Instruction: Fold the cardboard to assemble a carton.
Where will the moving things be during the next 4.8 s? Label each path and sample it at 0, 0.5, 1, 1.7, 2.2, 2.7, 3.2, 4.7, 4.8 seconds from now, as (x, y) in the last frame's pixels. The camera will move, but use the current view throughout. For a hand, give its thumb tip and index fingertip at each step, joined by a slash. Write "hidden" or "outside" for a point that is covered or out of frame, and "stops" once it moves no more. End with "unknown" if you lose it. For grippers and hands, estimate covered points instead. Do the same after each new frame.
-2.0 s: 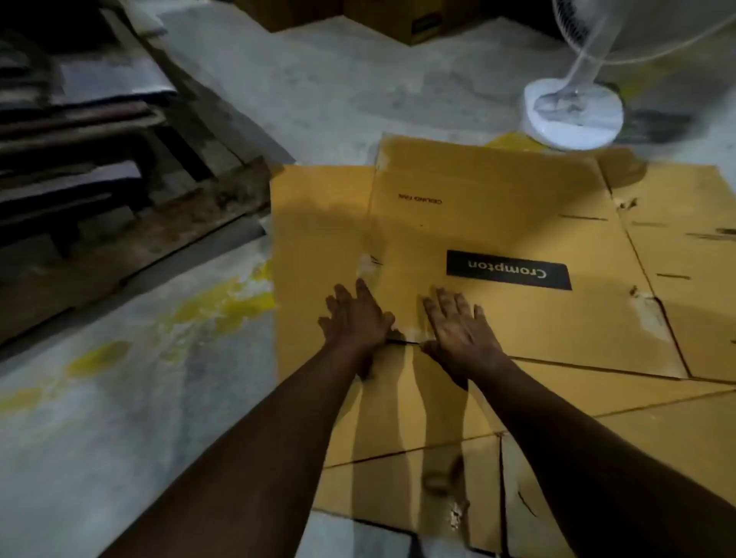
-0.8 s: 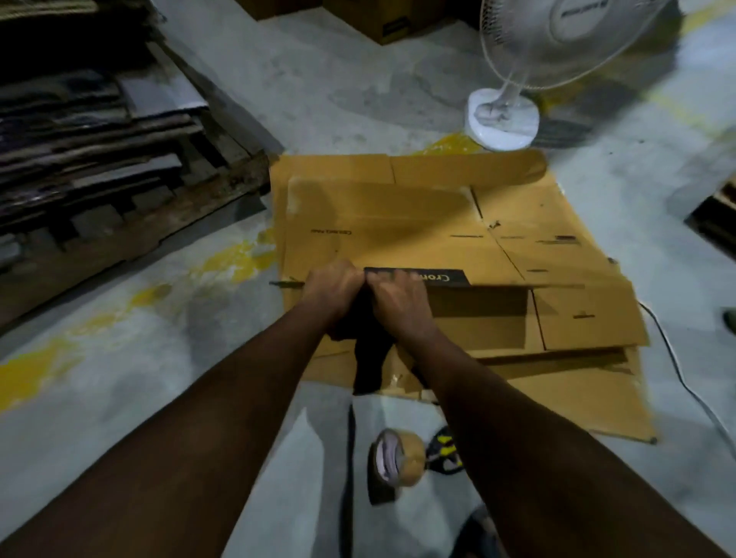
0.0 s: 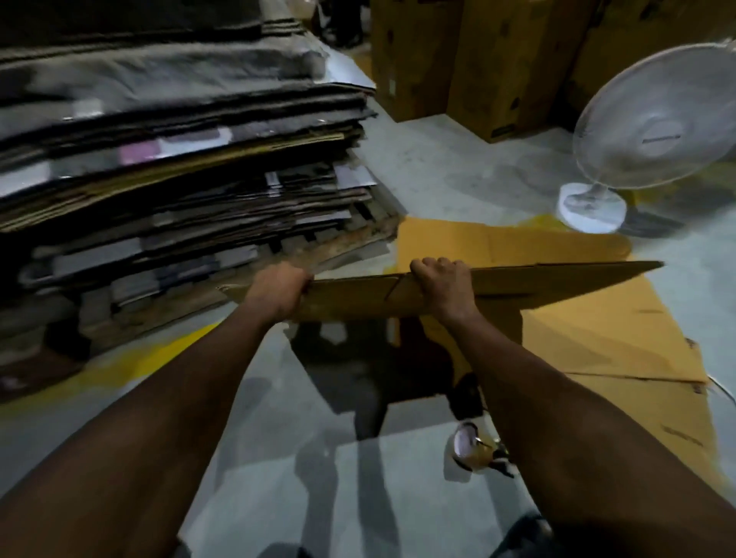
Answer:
brown cardboard carton: (425, 297) (309, 332) (162, 424) (180, 435) (181, 438) (188, 442) (194, 440) (217, 403) (211, 401)
left hand: (297, 290)/(305, 289) (200, 346)/(207, 335) (38, 444)/(48, 433) (121, 432)/(127, 429) (95, 440)/(107, 445) (100, 445)/(121, 438) (137, 416)/(135, 410) (140, 386)/(148, 373) (104, 411)/(117, 397)
right hand: (431, 294)/(420, 277) (261, 322)/(253, 312) (211, 352)/(206, 344) (224, 371)/(216, 353) (247, 374)/(243, 347) (267, 375)/(248, 357) (258, 376)/(239, 361) (273, 419)/(266, 414) (284, 399)/(277, 392)

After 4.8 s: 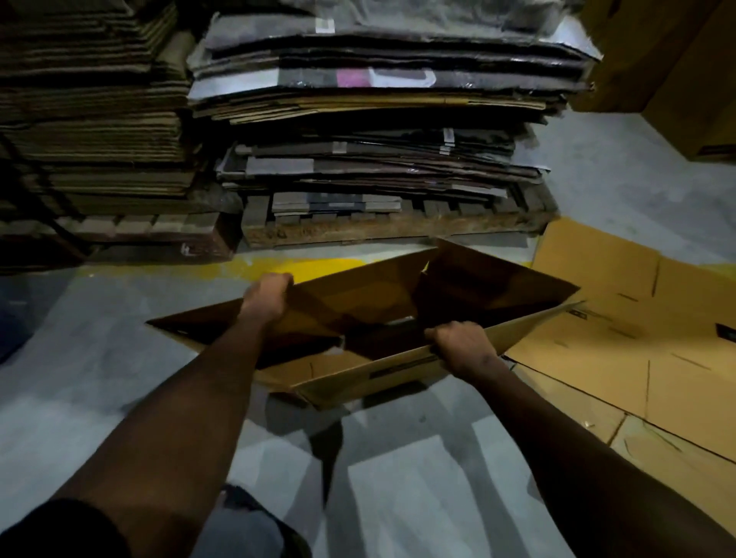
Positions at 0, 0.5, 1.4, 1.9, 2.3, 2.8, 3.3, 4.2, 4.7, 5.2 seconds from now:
brown cardboard carton: (368, 322) (380, 318) (379, 338) (373, 338) (377, 351) (383, 346) (370, 352) (374, 344) stops
left hand: (279, 295)/(288, 287) (279, 269)/(283, 267) (290, 277)/(304, 271) (287, 269)/(305, 266) (303, 284)/(314, 271) (289, 282)/(282, 277) (325, 281)/(317, 252) (247, 348)/(225, 312) (299, 383)/(296, 376) (307, 376)/(304, 374)
right hand: (429, 347)/(422, 338) (423, 354)/(416, 342) (409, 363)/(414, 351) (408, 360)/(423, 349) (404, 383)/(426, 372) (438, 382)/(444, 362) (467, 363)/(482, 322) (432, 396)/(439, 361) (410, 401)/(417, 357) (404, 390)/(409, 342)

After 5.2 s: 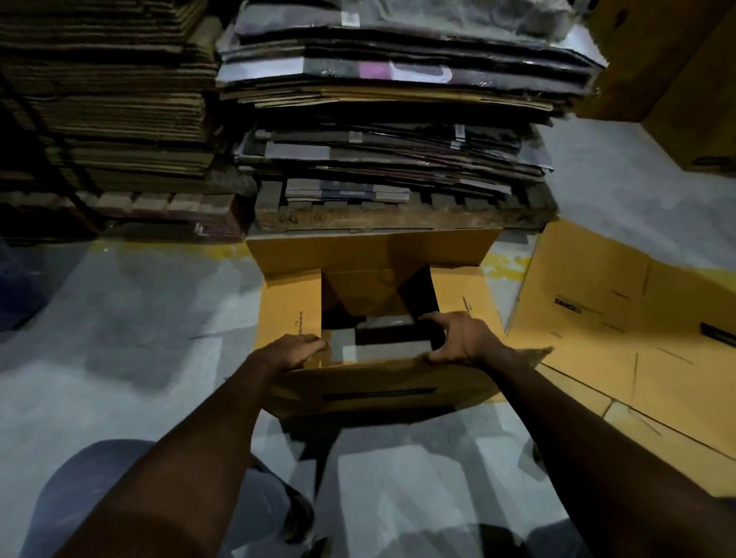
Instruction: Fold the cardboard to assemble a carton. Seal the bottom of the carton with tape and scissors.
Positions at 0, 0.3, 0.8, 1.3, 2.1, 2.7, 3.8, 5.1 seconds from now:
brown cardboard carton: (379, 334) (378, 331) (379, 330) (384, 330) (364, 323) (403, 326) stops
roll of brown packing tape: hidden hidden hidden hidden hidden (578, 454) (480, 308) (322, 315)
yellow and black scissors: hidden hidden hidden hidden hidden (586, 464) (513, 311) (354, 296)
left hand: (325, 341)/(320, 342) (324, 323)/(316, 302) (329, 344)/(288, 310) (330, 336)/(283, 300) (511, 342)/(503, 307) (578, 460)/(568, 426) (480, 319)/(489, 275) (334, 299)/(333, 287)
right hand: (416, 355)/(420, 316) (414, 331)/(424, 292) (403, 311)/(409, 261) (391, 268)/(400, 265) (549, 348)/(557, 335) (596, 472)/(595, 453) (517, 324)/(506, 311) (351, 299)/(363, 292)

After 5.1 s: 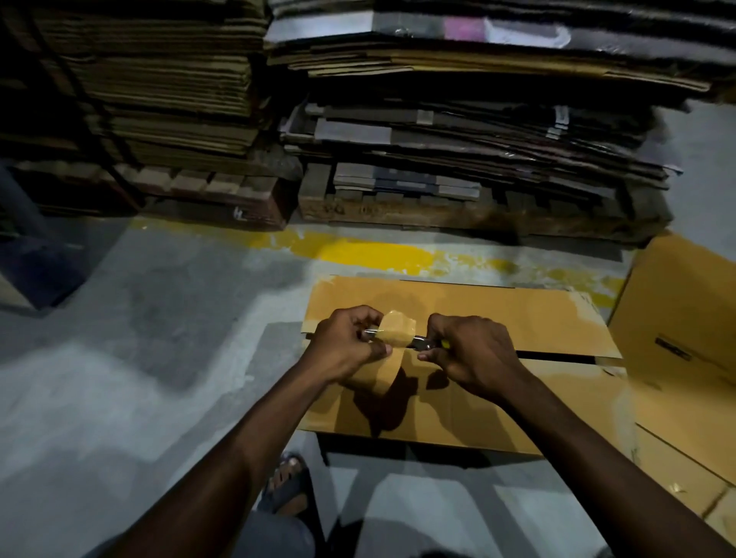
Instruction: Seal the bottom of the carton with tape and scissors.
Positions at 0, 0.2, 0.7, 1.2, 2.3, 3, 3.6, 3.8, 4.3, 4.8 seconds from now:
roll of brown packing tape: (374, 368) (381, 372) (379, 379) (355, 355) (324, 366) (343, 353) (334, 345) (338, 333) (352, 330) (354, 331)
yellow and black scissors: (417, 342) (422, 342) (427, 355) (443, 318) (431, 310) stops
left hand: (392, 348)/(391, 329) (402, 346)/(398, 340) (398, 350)/(401, 351) (367, 310)/(368, 314) (296, 310)/(302, 316) (298, 324)/(307, 330) (296, 330)/(300, 331) (291, 336)/(294, 336) (297, 335)/(297, 338) (313, 333)/(308, 351)
right hand: (414, 350)/(431, 340) (424, 350)/(441, 338) (428, 369)/(437, 380) (433, 322)/(440, 313) (390, 355)/(390, 347) (354, 379)/(364, 334) (338, 362)/(350, 323) (350, 341)/(357, 312) (364, 338)/(368, 308) (366, 338)/(370, 310)

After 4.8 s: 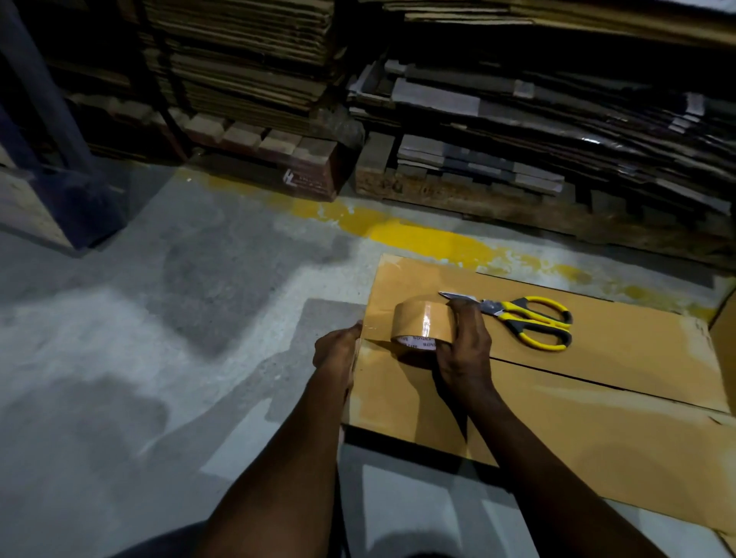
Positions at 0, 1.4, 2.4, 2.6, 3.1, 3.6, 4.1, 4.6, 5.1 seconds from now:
roll of brown packing tape: (423, 324) (558, 352) (624, 366) (630, 368) (647, 375) (709, 390) (626, 377) (677, 390) (672, 411)
left hand: (370, 318)/(360, 338) (423, 365)/(395, 318) (521, 401)/(497, 342) (547, 407)/(524, 347) (620, 434)/(604, 363) (610, 430)/(592, 366) (577, 414)/(551, 352) (607, 425)/(581, 358) (601, 425)/(579, 362)
right hand: (437, 334)/(446, 303) (546, 364)/(584, 328) (621, 382)/(652, 339) (630, 382)/(665, 342) (679, 391)/(686, 358) (731, 412)/outside (654, 407)/(656, 370) (701, 418)/(715, 380) (678, 427)/(697, 399)

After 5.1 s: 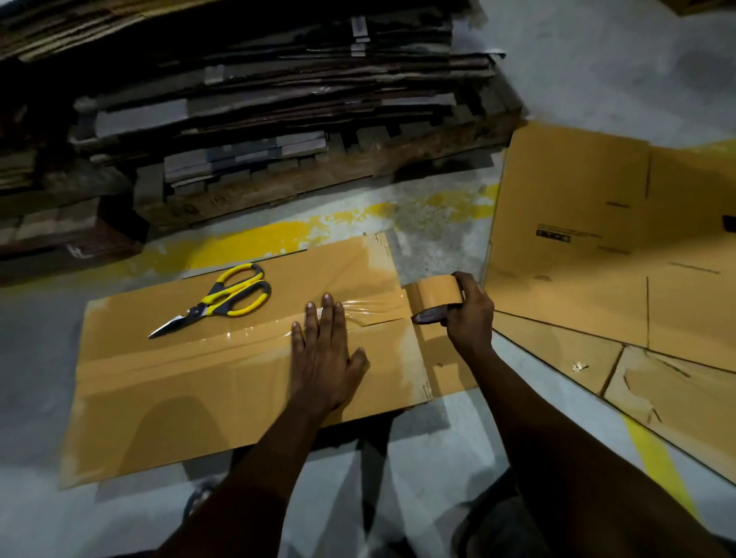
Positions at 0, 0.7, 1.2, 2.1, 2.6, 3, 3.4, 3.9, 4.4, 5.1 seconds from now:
roll of brown packing tape: (436, 299) (440, 302) (433, 306) (429, 308) (429, 308) (432, 307) (466, 294) (470, 292) (433, 319) (433, 293)
yellow and black scissors: (214, 304) (214, 304) (214, 304) (199, 306) (456, 299) (476, 293) (494, 277) (493, 276) (451, 319) (485, 327)
left hand: (359, 349)/(334, 303) (386, 351)/(375, 301) (366, 355)/(354, 308) (174, 382)/(153, 349) (386, 317)/(394, 288) (405, 284)/(408, 282) (426, 280)/(420, 285) (435, 285)/(449, 272) (432, 281)/(453, 274) (446, 273)/(456, 280)
right hand: (446, 309)/(447, 279) (451, 317)/(453, 289) (454, 307)/(453, 274) (239, 319)/(224, 286) (450, 311)/(467, 295) (443, 311)/(479, 285) (479, 302)/(503, 268) (486, 292)/(497, 269) (449, 322)/(449, 304) (477, 338)/(483, 320)

